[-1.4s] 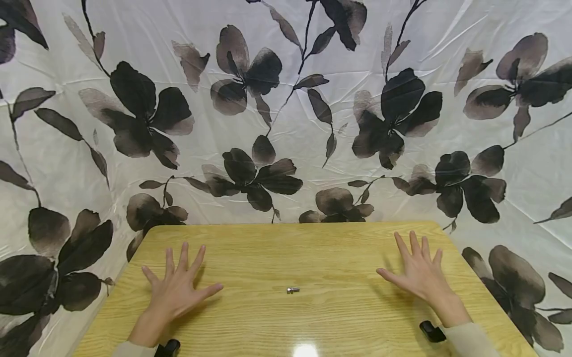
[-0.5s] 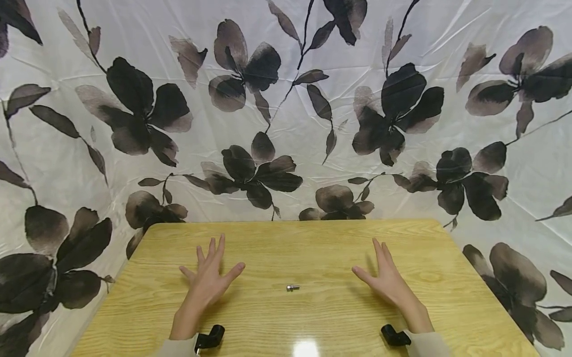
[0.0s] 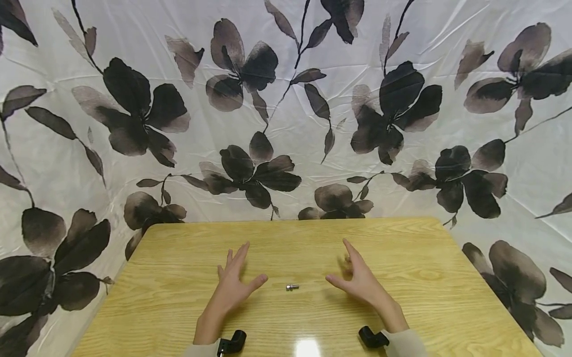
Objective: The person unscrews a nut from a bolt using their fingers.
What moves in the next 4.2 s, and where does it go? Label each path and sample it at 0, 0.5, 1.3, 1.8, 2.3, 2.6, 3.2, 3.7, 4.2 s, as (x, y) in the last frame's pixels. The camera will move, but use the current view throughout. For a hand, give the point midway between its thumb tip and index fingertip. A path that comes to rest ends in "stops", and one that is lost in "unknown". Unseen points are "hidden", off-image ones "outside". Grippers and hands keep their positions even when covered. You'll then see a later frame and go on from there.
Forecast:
small silver bolt: (293, 288) (293, 288) (293, 288) (293, 288) (292, 287) (292, 288) (291, 288) (292, 278) (297, 265)
small silver hex nut: (290, 288) (290, 288) (290, 288) (290, 288) (291, 287) (291, 288) (292, 288) (292, 278) (296, 265)
left hand: (249, 256) (268, 261) (282, 281) (281, 284) (281, 287) (282, 286) (282, 286) (282, 274) (287, 263)
right hand: (326, 255) (308, 260) (289, 277) (288, 285) (287, 287) (286, 287) (285, 286) (287, 277) (295, 266)

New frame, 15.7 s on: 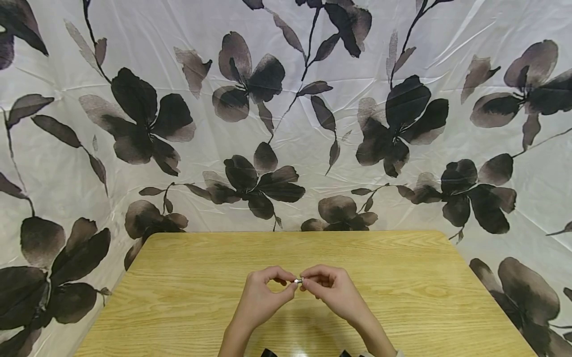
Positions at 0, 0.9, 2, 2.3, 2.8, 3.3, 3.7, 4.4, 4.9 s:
right hand: (293, 278) (295, 276) (294, 275) (296, 270) (294, 279) (294, 279) (297, 266) (295, 277) (296, 270)

